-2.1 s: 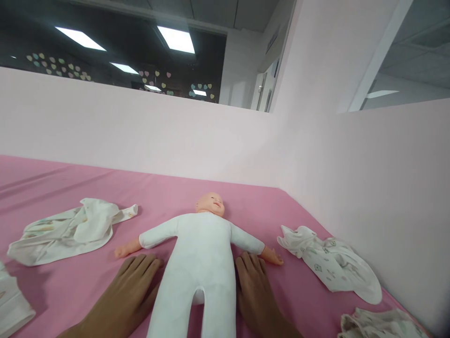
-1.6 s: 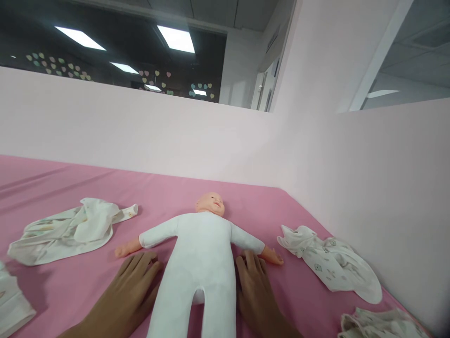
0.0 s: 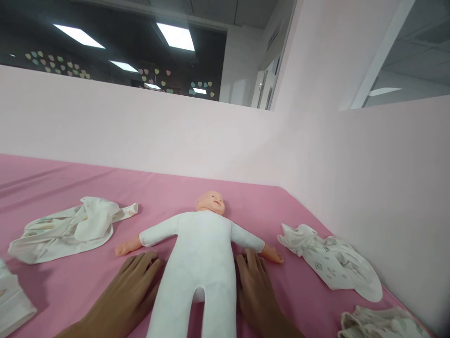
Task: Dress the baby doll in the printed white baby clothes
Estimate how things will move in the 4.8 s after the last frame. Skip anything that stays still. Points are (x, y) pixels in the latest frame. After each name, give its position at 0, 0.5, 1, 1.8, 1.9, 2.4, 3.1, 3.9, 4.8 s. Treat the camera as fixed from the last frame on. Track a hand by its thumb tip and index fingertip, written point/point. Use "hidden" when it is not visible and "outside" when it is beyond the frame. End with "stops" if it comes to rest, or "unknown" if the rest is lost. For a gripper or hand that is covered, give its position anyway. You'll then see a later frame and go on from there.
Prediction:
left hand: (158, 278)/(163, 274) (160, 280)/(163, 276) (159, 278)/(161, 279) (161, 279)/(158, 284) (160, 279)/(160, 279) stops

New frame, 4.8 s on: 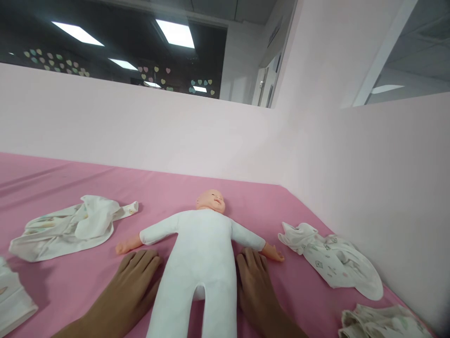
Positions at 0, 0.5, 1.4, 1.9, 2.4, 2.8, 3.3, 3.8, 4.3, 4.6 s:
left hand: (160, 277)/(159, 278) (162, 276)/(159, 279) (161, 276)/(159, 281) (162, 276)/(160, 280) (162, 276)/(159, 279) (162, 275)/(159, 280) (163, 276)/(158, 281) (161, 277)/(165, 269) (162, 276)/(163, 279) (163, 276)/(163, 278)

